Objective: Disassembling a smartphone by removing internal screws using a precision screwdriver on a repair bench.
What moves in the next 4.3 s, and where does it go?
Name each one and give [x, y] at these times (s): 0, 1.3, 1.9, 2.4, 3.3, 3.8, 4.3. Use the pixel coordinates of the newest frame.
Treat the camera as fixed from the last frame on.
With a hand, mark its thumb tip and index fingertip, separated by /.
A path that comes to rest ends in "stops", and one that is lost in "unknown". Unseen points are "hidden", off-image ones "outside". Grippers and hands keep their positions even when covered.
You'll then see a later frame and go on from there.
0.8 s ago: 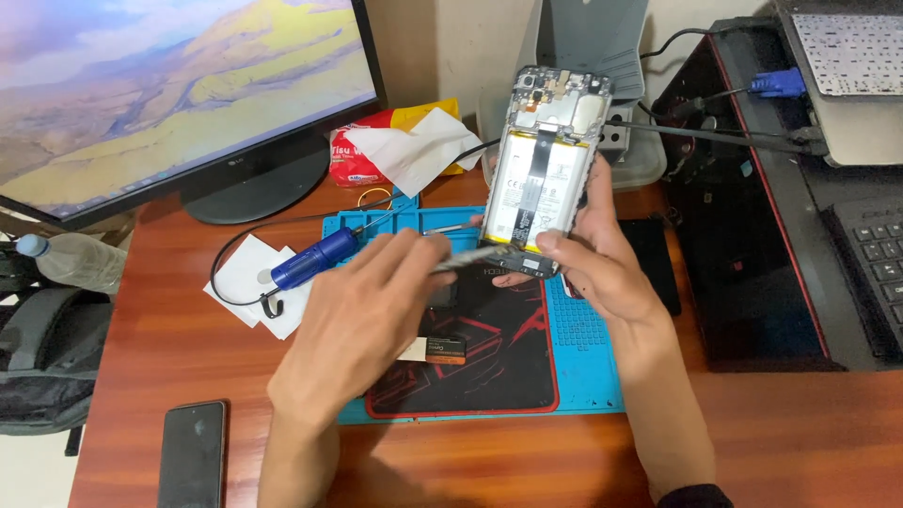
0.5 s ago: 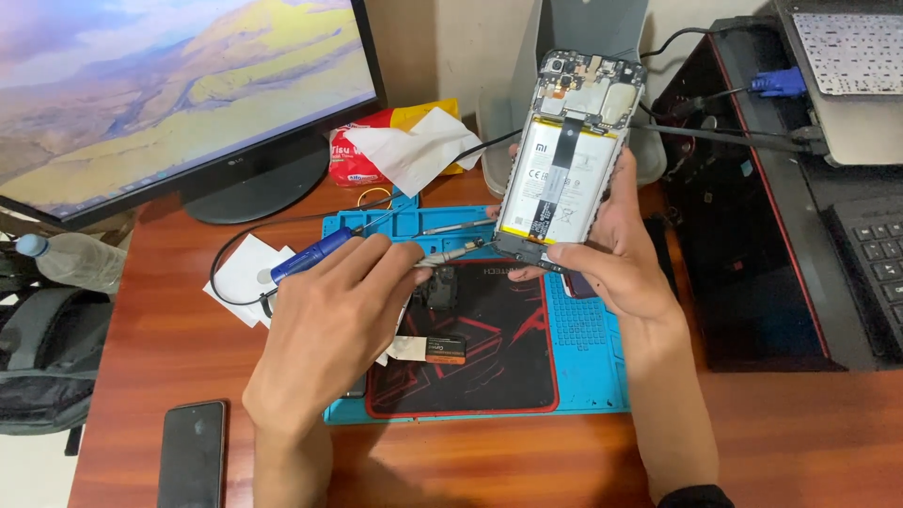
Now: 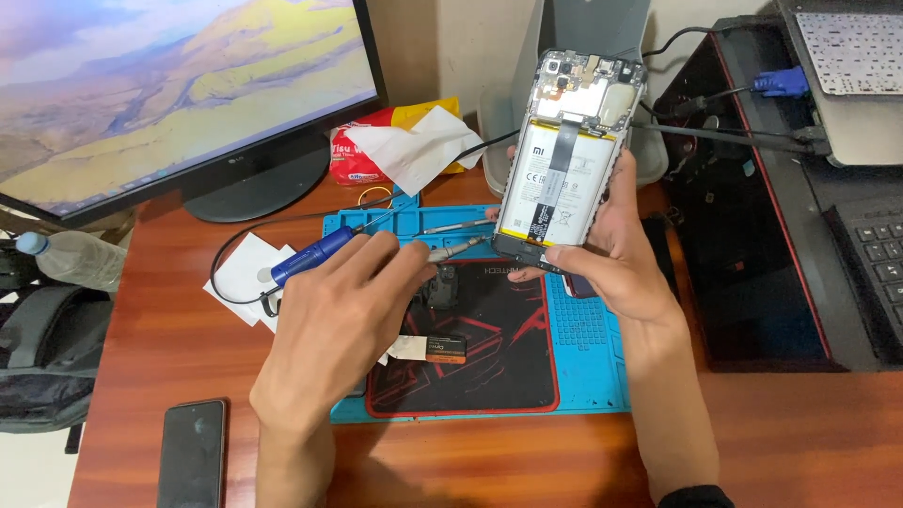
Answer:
opened smartphone with exposed battery: [569, 161] [522, 176] [521, 179] [531, 178] [557, 169] [561, 165] [541, 167]
left hand: [426, 260]/[403, 277] [424, 273]/[417, 239] [426, 265]/[416, 239] [424, 278]/[400, 273] [425, 258]/[420, 251] [415, 277]/[403, 275] [413, 267]/[421, 288]
right hand: [543, 249]/[580, 136] [517, 253]/[539, 157] [516, 253]/[530, 161] [523, 252]/[540, 160] [554, 246]/[560, 135] [549, 246]/[567, 131] [526, 247]/[557, 157]

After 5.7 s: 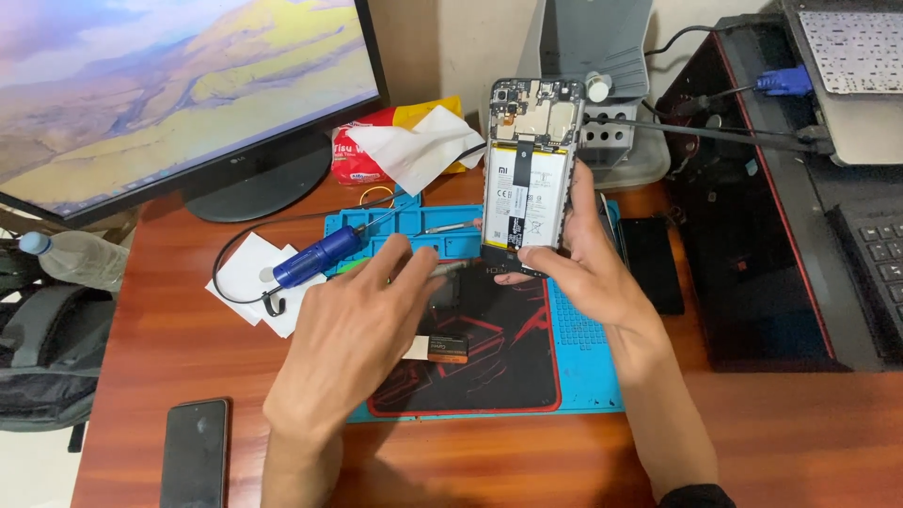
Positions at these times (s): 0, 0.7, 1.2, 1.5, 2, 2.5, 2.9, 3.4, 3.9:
opened smartphone with exposed battery: [531, 175] [526, 181] [534, 178] [553, 169] [566, 167] [574, 164] [543, 197] [515, 276] [508, 290]
silver precision screwdriver: [440, 270] [431, 275] [433, 274] [440, 269] [449, 264] [443, 241] [452, 296] [469, 317] hidden
left hand: [438, 280]/[415, 274] [431, 285]/[430, 245] [427, 287]/[420, 266] [429, 275]/[399, 290] [443, 274]/[435, 262] [432, 262]/[423, 255] [459, 302]/[447, 302] [467, 307]/[455, 312] [508, 355]/[505, 342]
right hand: [521, 247]/[537, 159] [520, 251]/[535, 157] [526, 248]/[543, 155] [540, 243]/[559, 144] [559, 243]/[566, 135] [570, 243]/[578, 131] [562, 235]/[566, 178] [529, 316]/[544, 251] [539, 340]/[531, 269]

